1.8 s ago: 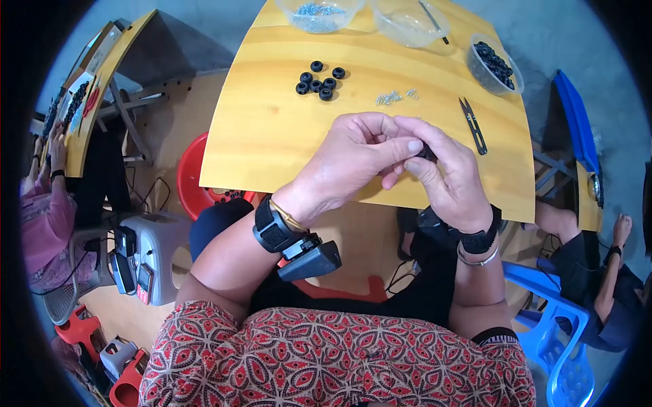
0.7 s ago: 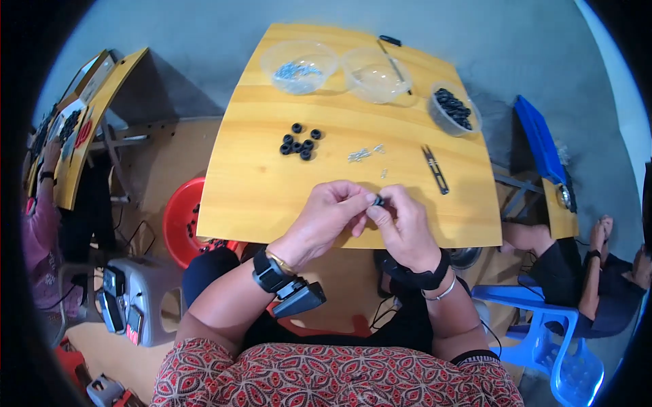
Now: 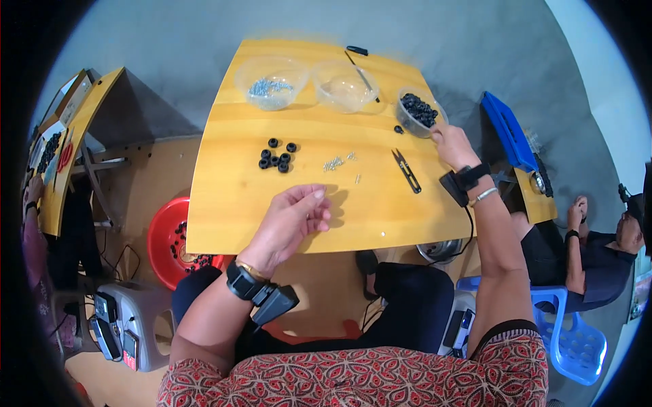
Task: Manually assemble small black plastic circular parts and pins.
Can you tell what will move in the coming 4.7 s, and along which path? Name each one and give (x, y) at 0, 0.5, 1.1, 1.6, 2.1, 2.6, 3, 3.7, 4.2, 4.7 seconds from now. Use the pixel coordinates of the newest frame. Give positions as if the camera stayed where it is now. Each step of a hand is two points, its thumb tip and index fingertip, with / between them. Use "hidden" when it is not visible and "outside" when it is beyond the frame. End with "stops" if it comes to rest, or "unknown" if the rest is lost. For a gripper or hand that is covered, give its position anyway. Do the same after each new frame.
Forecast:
right hand: (432, 136)/(433, 133) (397, 133)/(397, 128) (432, 105)/(434, 92) (510, 177)/(524, 170) (532, 201)/(537, 209) (541, 206)/(539, 212) (546, 213)/(540, 216) (547, 212)/(535, 208) (534, 203)/(523, 194) (548, 218)/(541, 212)

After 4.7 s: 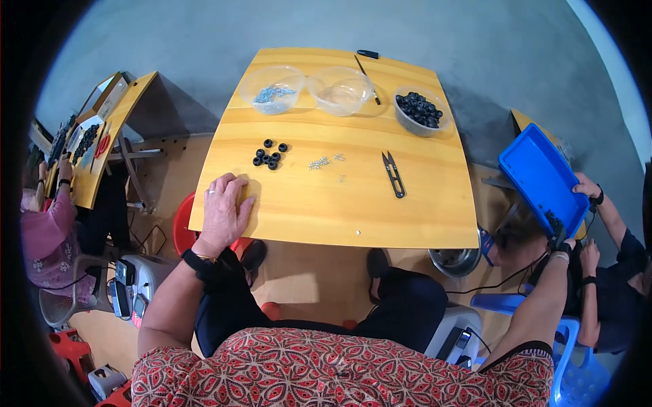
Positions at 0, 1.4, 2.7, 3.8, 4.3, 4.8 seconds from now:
handful of small black plastic pins: hidden (490, 243) (530, 227) (338, 140) (336, 134) (336, 134)
right hand: (569, 237)/(563, 230) (491, 253)/(499, 249) (536, 216)/(528, 226) (320, 132)/(331, 131) (368, 101)/(361, 112) (364, 220)/(375, 216)

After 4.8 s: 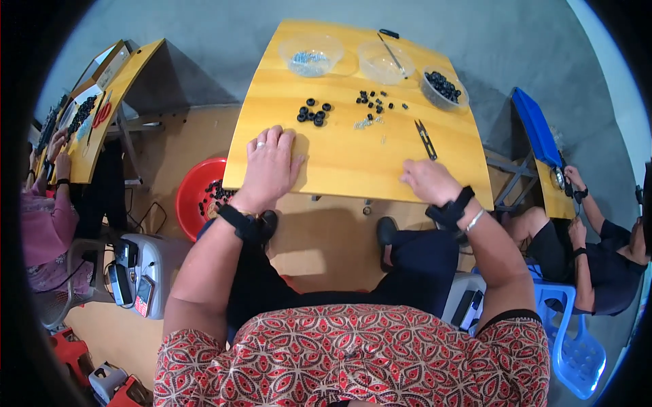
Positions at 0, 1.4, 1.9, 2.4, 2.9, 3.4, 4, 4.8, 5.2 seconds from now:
black plastic ring: (302, 117) (297, 109) (282, 106) (305, 100) stops
left hand: (295, 159)/(290, 135) (312, 127)/(301, 119) (270, 98)/(267, 92) (290, 97)/(299, 102) (288, 109)/(298, 110) (299, 114)/(307, 119) (299, 115)/(308, 121) (322, 120)/(334, 126) (321, 122)/(336, 118)
right hand: (401, 180)/(410, 177) (381, 123)/(384, 118) (388, 116)/(390, 109) (391, 111)/(395, 98) (351, 165)/(350, 158) (373, 120)/(368, 118) (331, 118)/(343, 122) (338, 130)/(329, 117) (366, 115)/(363, 108)

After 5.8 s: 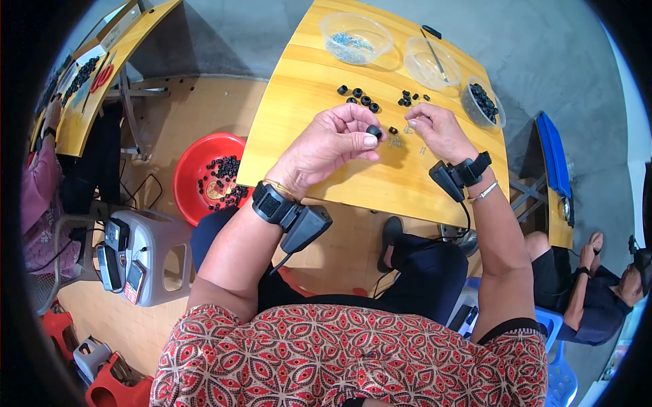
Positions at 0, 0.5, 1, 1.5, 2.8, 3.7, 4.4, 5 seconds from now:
black plastic ring: (374, 132) (361, 117) (359, 127) (387, 155) (400, 167) (393, 167) (405, 164) (409, 172)
small black plastic pin: (393, 130) (392, 129) (400, 132) (409, 136) (431, 155) (436, 167) (451, 162) (446, 171)
small metal spring: hidden hidden hidden hidden (411, 163) (402, 162) (424, 157) (415, 169)
left hand: (372, 137)/(378, 122) (355, 119)/(370, 115) (355, 121)/(365, 128) (382, 149)/(394, 159) (403, 169)/(403, 169) (394, 171)/(392, 165) (400, 164)/(408, 156) (402, 172)/(404, 169)
right hand: (411, 124)/(409, 121) (394, 129)/(399, 125) (395, 124)/(399, 123) (404, 133)/(404, 138) (433, 153)/(420, 151) (414, 162)/(411, 159) (430, 157)/(426, 156) (418, 173)/(420, 169)

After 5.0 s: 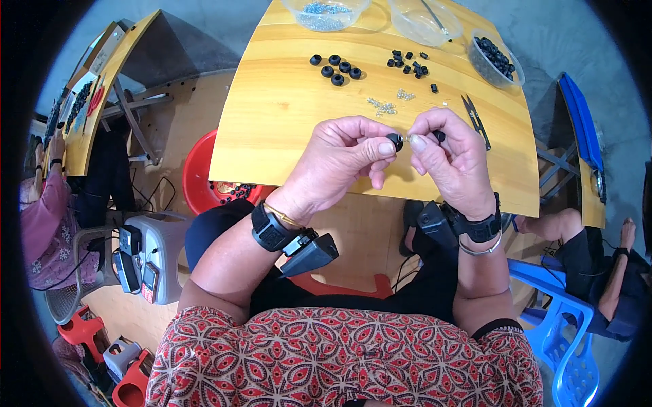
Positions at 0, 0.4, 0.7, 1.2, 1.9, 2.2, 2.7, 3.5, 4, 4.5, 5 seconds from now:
small black plastic pin: (438, 135) (429, 138) (440, 122) (419, 126) (421, 119) (422, 117) (408, 127) (403, 133) (397, 134) stops
small metal spring: (405, 138) (396, 145) (391, 139) (390, 140) (391, 139) (389, 137) (391, 136) hidden hidden hidden hidden
left hand: (388, 144)/(392, 140) (384, 145)/(395, 141) (378, 137)/(396, 133) (377, 137)/(396, 131) (377, 136)/(396, 130) (376, 136)/(393, 132) (377, 133)/(391, 132) (378, 134)/(388, 133) (379, 138)/(383, 132) (382, 143)/(386, 137) (377, 136)/(384, 134)
right hand: (410, 143)/(413, 138) (408, 142)/(408, 128) (440, 120)/(429, 108) (425, 128)/(403, 112) (420, 126)/(411, 111) (423, 125)/(417, 111) (412, 133)/(408, 118) (403, 142)/(408, 130) (402, 143)/(405, 136) (398, 150)/(400, 143) (397, 146)/(398, 139)

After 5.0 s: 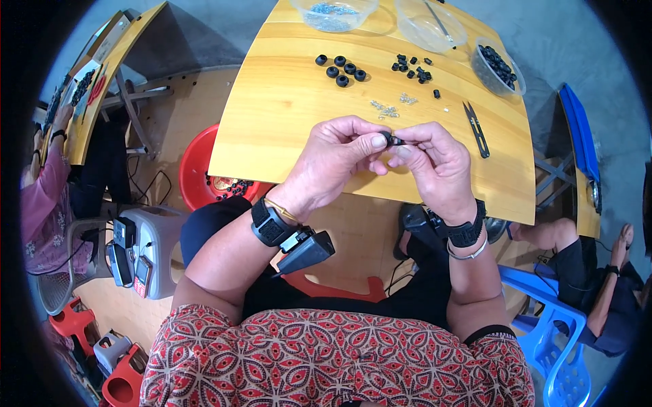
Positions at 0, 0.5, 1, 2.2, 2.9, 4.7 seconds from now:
left hand: (379, 139)/(386, 136) (377, 136)/(388, 137) (372, 131)/(380, 142) (372, 136)/(382, 131) (369, 133)/(382, 132) (367, 128)/(381, 124)

